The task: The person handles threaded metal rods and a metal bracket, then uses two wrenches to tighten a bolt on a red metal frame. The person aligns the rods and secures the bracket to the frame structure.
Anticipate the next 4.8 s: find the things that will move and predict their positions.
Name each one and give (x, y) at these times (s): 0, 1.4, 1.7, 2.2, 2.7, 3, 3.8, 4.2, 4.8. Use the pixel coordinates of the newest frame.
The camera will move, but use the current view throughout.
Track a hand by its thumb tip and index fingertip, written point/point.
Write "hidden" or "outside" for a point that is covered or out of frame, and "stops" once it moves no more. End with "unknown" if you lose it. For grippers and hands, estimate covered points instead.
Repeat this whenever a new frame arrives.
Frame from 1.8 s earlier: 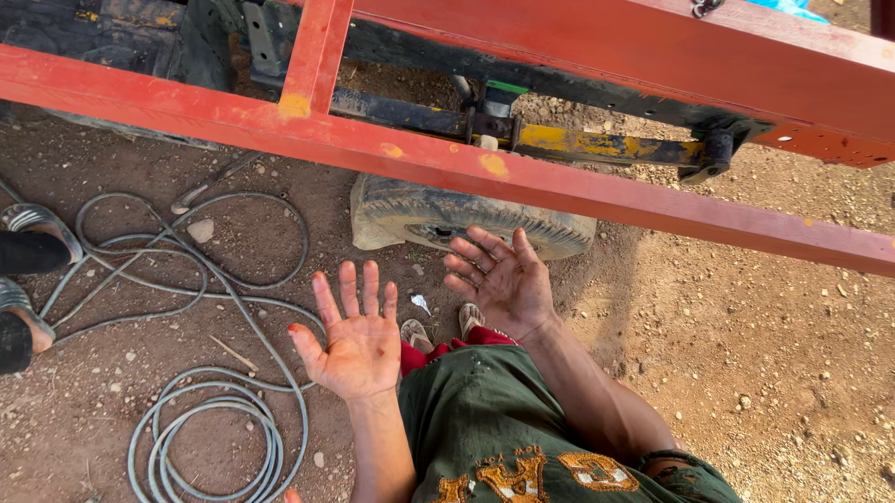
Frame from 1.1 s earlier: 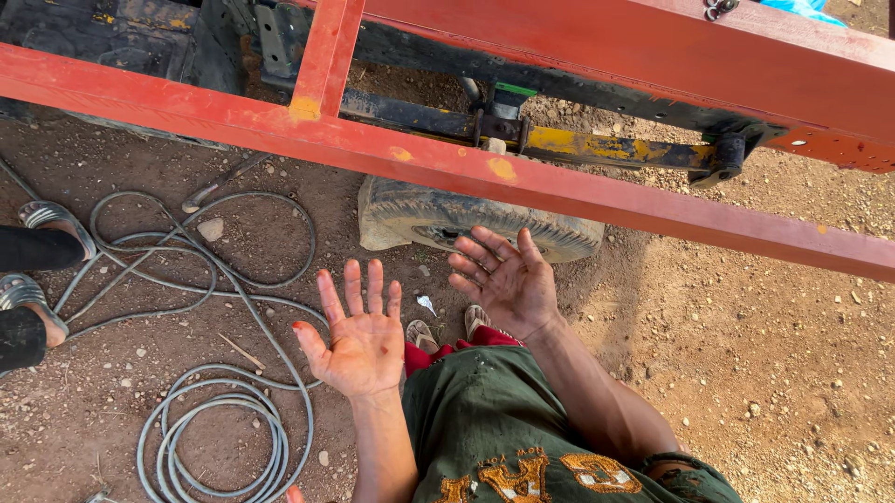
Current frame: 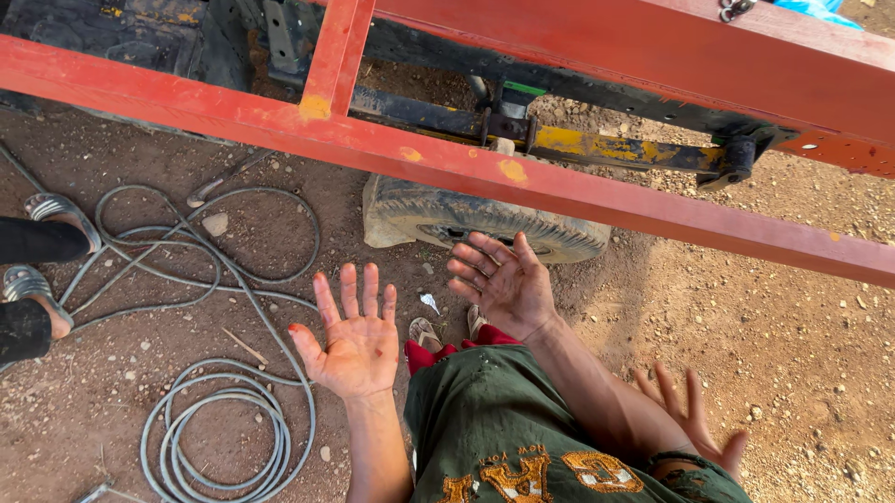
long threaded metal U-bolt with tape: hidden (474, 23) (474, 23) (474, 23) (385, 28) (354, 7) outside stops
left hand: (288, 330)/(318, 276) (338, 322)/(359, 322) (359, 303)/(370, 300) (371, 85)/(383, 104) (361, 26)/(367, 37) (374, 47)/(372, 40) (404, 57)/(405, 78) (349, 276)/(377, 265) (479, 433)/(489, 412)
right hand: (524, 234)/(474, 238) (529, 271)/(509, 283) (548, 301)/(521, 309) (624, 339)/(582, 335) (669, 321)/(627, 315) (641, 305)/(607, 297) (672, 168)/(658, 167) (692, 172)/(681, 165) (736, 209)/(719, 198)

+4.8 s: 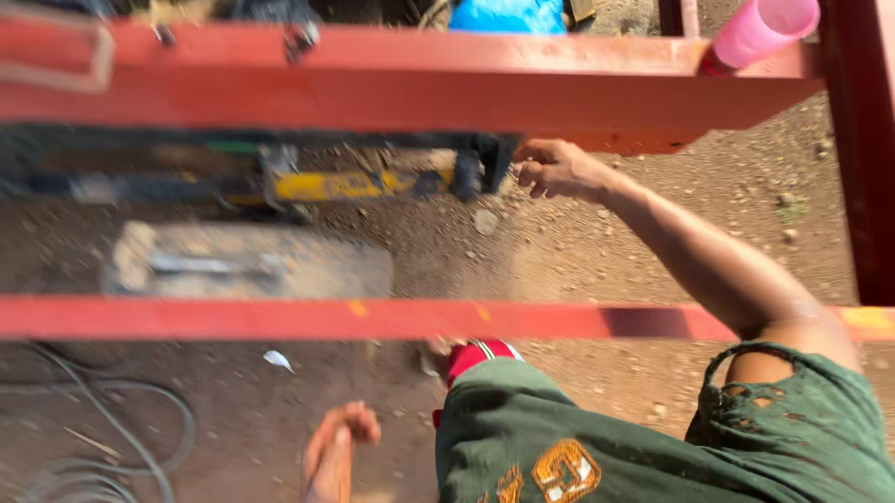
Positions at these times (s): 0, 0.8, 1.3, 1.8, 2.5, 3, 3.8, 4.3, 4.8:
long threaded metal U-bolt with tape: outside outside outside outside outside outside (8, 56) (36, 79) (41, 77)
left hand: (342, 436)/(357, 412) (435, 454)/(441, 439) (526, 480)/(538, 472) (265, 438)/(263, 384) outside outside outside outside/(2, 103) outside
right hand: (520, 168)/(514, 160) (525, 218)/(524, 210) (441, 188)/(434, 193) (317, 139)/(313, 160) (41, 83)/(43, 110) (9, 40)/(2, 65) outside outside outside

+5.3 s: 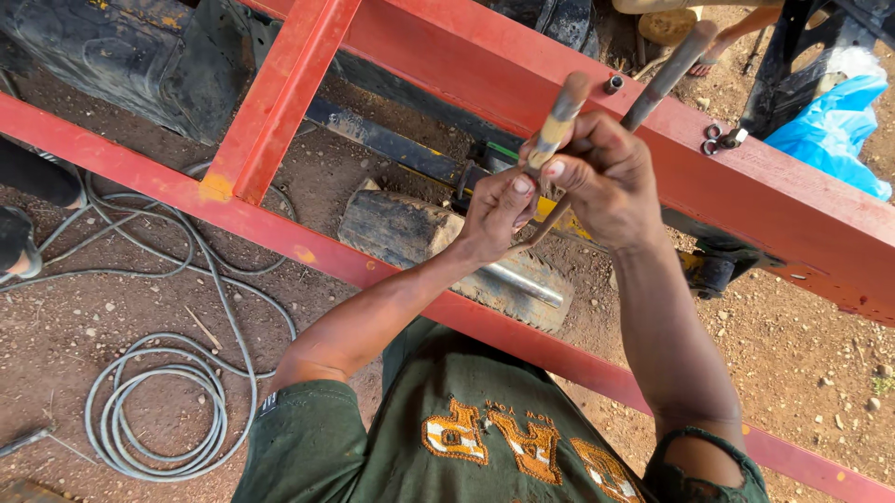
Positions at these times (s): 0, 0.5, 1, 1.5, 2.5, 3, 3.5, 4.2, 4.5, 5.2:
long threaded metal U-bolt with tape: (536, 168) (513, 190) (514, 192) (513, 196) (509, 196) (502, 207) (504, 212) (579, 216) (587, 221) (608, 240)
left hand: (520, 185)/(528, 210) (491, 194)/(514, 219) (493, 191)/(515, 215) (491, 195)/(515, 221) (483, 194)/(515, 220) (478, 210)/(533, 182) (480, 212)/(541, 180) (566, 237)/(582, 207) (595, 245)/(597, 222) (601, 260)/(595, 240)
right hand: (550, 165)/(553, 146) (518, 194)/(534, 171) (521, 194)/(538, 176) (522, 193)/(527, 169) (509, 189)/(518, 176) (501, 211)/(516, 186) (505, 216)/(520, 201) (609, 216)/(597, 198) (634, 219)/(629, 197) (642, 242)/(651, 223)

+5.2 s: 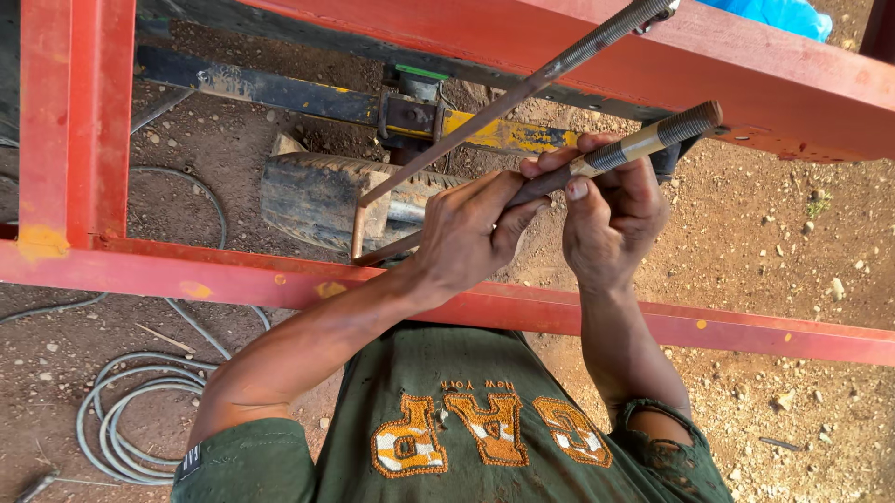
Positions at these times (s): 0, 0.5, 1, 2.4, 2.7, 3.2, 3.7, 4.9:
long threaded metal U-bolt with tape: (538, 184) (548, 193) (575, 187) (634, 188) (632, 189) (622, 180) (624, 156) (620, 171)
left hand: (540, 203)/(528, 181) (549, 210)/(543, 179) (577, 210)/(554, 192) (541, 128)/(533, 153) (540, 130)/(535, 154) (551, 144)/(543, 161) (592, 184)/(579, 183) (584, 186)/(572, 187)
right hand: (578, 175)/(583, 148) (604, 182)/(604, 154) (694, 180)/(639, 167) (695, 161)/(700, 90) (694, 162)/(698, 94) (680, 136)/(724, 115) (679, 120)/(684, 131) (666, 137)/(727, 141)

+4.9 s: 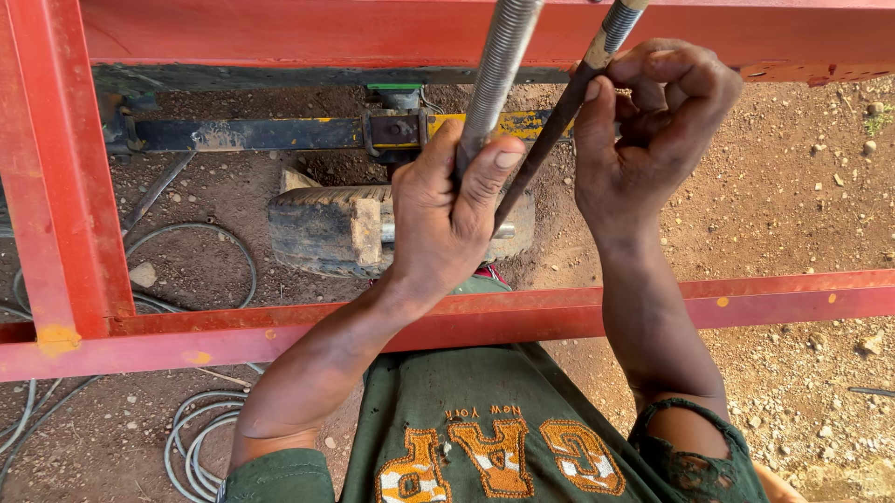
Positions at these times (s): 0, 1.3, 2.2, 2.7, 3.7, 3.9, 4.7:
long threaded metal U-bolt with tape: (552, 129) (550, 118) (553, 136) (539, 165) (500, 155) stops
left hand: (509, 155)/(507, 157) (524, 164)/(513, 157) (518, 203)/(487, 206) (477, 210)/(452, 216) (434, 224)/(429, 216) (444, 225)/(432, 219) (442, 221)/(425, 225)
right hand: (598, 80)/(659, 68) (604, 82)/(614, 75) (610, 93)/(623, 106) (587, 139)/(605, 137) (532, 138)/(548, 141) (531, 132)/(544, 129) (539, 138)/(546, 132)

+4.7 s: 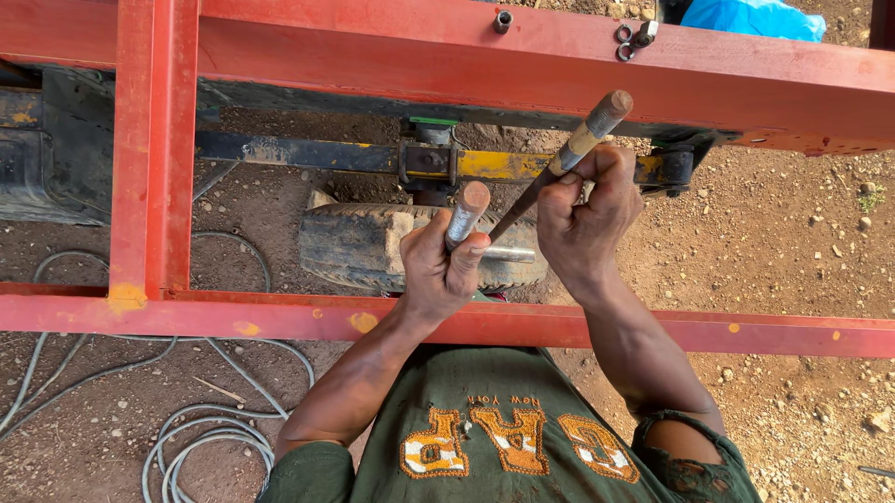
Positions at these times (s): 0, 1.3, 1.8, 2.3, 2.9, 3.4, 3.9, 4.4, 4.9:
long threaded metal U-bolt with tape: (534, 190) (532, 186) (538, 187) (533, 191) (539, 176) (536, 184) (535, 206) (520, 209) (535, 206)
left hand: (484, 241)/(464, 245) (532, 259)/(517, 257) (525, 258)/(494, 266) (533, 263)/(511, 262) (523, 254)/(500, 257) (548, 265)/(524, 269) (539, 297)/(535, 302) (525, 297)/(511, 305) (472, 264)/(474, 270)
right hand: (574, 177)/(582, 171) (549, 161)/(564, 168) (548, 173)/(576, 169) (555, 168)/(573, 167) (561, 167)/(573, 157) (569, 168)/(571, 165) (570, 193)/(569, 194) (552, 202)/(548, 195) (548, 184)/(534, 168)

